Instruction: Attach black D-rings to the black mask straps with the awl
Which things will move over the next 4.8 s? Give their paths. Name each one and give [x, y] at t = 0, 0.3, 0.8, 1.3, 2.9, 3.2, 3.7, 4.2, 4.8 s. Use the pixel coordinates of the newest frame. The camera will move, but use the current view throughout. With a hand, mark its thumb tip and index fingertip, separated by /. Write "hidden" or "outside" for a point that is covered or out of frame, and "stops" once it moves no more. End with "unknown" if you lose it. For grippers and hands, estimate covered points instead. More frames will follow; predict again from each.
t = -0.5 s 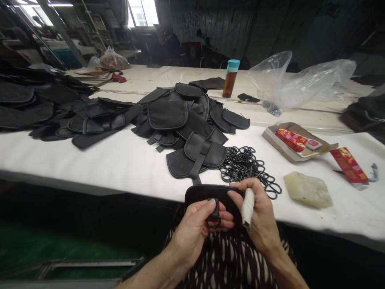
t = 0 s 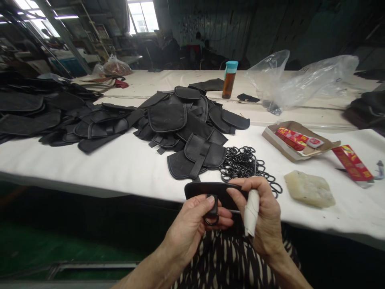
awl with white wrapped handle: [251, 210] [250, 196] [248, 189] [351, 217] [350, 213] [278, 197] [267, 195] [259, 197] [285, 220]
black mask piece with strap: [212, 194] [214, 186] [215, 183] [218, 179] stops
left hand: [215, 196]/[222, 205] [217, 188]/[224, 195] [219, 183]/[224, 194] [221, 180]/[223, 186] [222, 180]/[227, 185] [221, 182]/[227, 187] [219, 182]/[227, 187] [218, 181]/[225, 186] [217, 179]/[221, 186]
right hand: [234, 189]/[243, 191] [234, 180]/[241, 181] [232, 174]/[238, 175] [317, 197]/[306, 185] [320, 194]/[316, 206] [260, 182]/[257, 192] [249, 182]/[247, 191] [240, 187]/[239, 191] [260, 206]/[263, 208]

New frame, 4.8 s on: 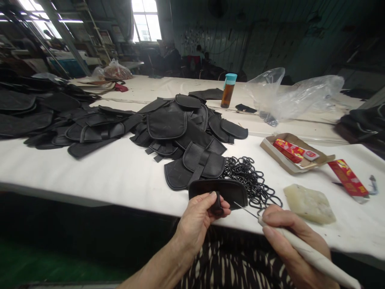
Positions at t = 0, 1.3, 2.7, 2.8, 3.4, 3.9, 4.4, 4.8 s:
awl with white wrapped handle: [295, 243] hidden [276, 233] [274, 233] [270, 233] [252, 207] [241, 201] [236, 207]
black mask piece with strap: [218, 191] [65, 100] hidden hidden hidden hidden hidden hidden
black mask piece with strap: [204, 161] [204, 161] [230, 215] [233, 216] [228, 220] [226, 223] [226, 226] [223, 226]
black D-ring: hidden hidden [268, 211] [267, 211] [266, 208] [244, 189] [236, 183] [228, 186]
left hand: [219, 192]/[223, 200] [120, 107]/[126, 107] [236, 188]/[229, 197] [236, 186]/[227, 201] [228, 187]/[228, 194] [229, 191]/[231, 196] [229, 192]/[232, 200] [227, 192]/[230, 202]

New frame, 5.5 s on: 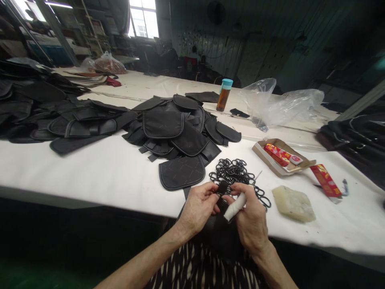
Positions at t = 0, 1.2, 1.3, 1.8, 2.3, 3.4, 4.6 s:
awl with white wrapped handle: [236, 206] [223, 270] [231, 263] [224, 229] [223, 227] [237, 206] [248, 200]
black mask piece with strap: [217, 229] [211, 203] [210, 202] [210, 202] [210, 203] [208, 201] [212, 194]
left hand: [220, 196]/[223, 194] [212, 201]/[219, 210] [214, 203]/[220, 212] [210, 203]/[219, 217] [216, 209]/[223, 223] [213, 204]/[221, 215] [213, 196]/[218, 207]
right hand: [231, 196]/[231, 190] [222, 237]/[212, 245] [224, 230]/[218, 229] [221, 216]/[224, 216] [222, 215]/[224, 216] [230, 197]/[235, 196] [231, 188]/[240, 190]

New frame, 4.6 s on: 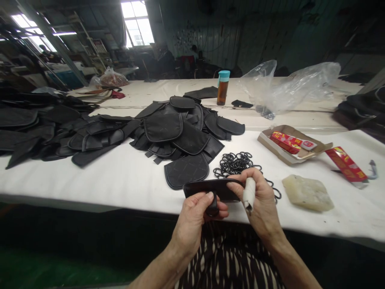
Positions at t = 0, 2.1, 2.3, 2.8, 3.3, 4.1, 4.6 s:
awl with white wrapped handle: [249, 193] [380, 215] [362, 208] [370, 229] [272, 212] [254, 209] [256, 235]
black mask piece with strap: [213, 190] [211, 181] [211, 181] [215, 184] [212, 186] stops
left hand: [214, 192]/[220, 202] [212, 189]/[214, 187] [213, 189]/[216, 187] [215, 189]/[221, 191] [213, 190]/[222, 194] [212, 189]/[221, 193] [209, 188]/[218, 196]
right hand: [232, 183]/[241, 184] [340, 190]/[341, 206] [328, 187]/[331, 201] [338, 208]/[337, 221] [248, 195]/[247, 207] [233, 195]/[232, 203] [231, 217]/[232, 224]

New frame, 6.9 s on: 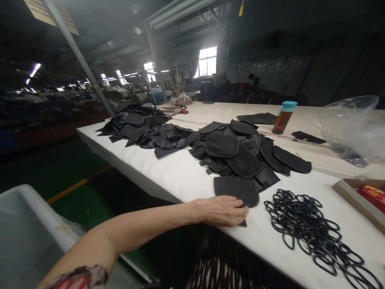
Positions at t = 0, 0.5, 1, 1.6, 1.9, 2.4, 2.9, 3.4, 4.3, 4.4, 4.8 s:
awl with white wrapped handle: hidden outside outside [343, 270] [354, 278] [322, 243] [315, 241] [315, 257] [314, 237] [299, 258] [287, 279]
black mask piece with strap: [236, 191] [249, 194] [272, 245] [286, 266] [287, 270] [283, 263] [282, 262] [280, 265] [260, 211] [265, 215] [272, 233]
black D-ring: hidden hidden [364, 254] [324, 243] [324, 246] [306, 220] [298, 215] [294, 227] hidden hidden hidden
left hand: [239, 222]/[242, 227] [255, 180]/[259, 187] [280, 212]/[285, 216] [295, 224]/[296, 229] [294, 225]/[295, 231] [293, 224]/[295, 229] [292, 224]/[295, 236] [291, 228]/[294, 223] [267, 206]/[284, 231] [267, 207]/[275, 222] [286, 236]/[279, 242]

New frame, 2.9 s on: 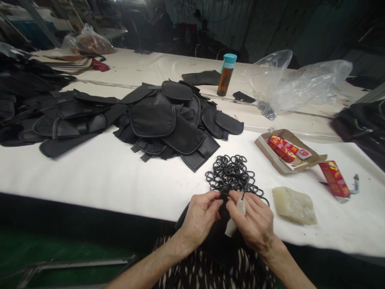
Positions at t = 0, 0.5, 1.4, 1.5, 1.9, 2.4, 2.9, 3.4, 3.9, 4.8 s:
awl with white wrapped handle: [235, 218] [235, 228] [233, 223] [220, 250] [211, 271] [218, 274] [220, 224] [220, 221] stops
black mask piece with strap: [215, 231] [214, 234] [196, 197] [202, 198] [206, 213] [208, 212] [197, 193] [200, 195] [199, 198] [199, 199]
black D-ring: [225, 195] [222, 205] hidden hidden hidden hidden hidden hidden hidden hidden
left hand: [222, 200]/[224, 208] [221, 204]/[224, 196] [200, 195]/[213, 216] [199, 196]/[206, 210] [215, 220]/[208, 229] [211, 219]/[214, 225] [205, 197]/[210, 207] [197, 200]/[207, 205] [206, 205]/[207, 218] [205, 209]/[207, 217]
right hand: [234, 205]/[226, 207] [229, 213]/[222, 217] [219, 206]/[215, 205] [211, 224]/[204, 236] [206, 260]/[205, 282] [213, 260]/[209, 282] [211, 211]/[210, 206] [208, 208]/[213, 205] [210, 206]/[214, 208] [208, 210]/[214, 211]

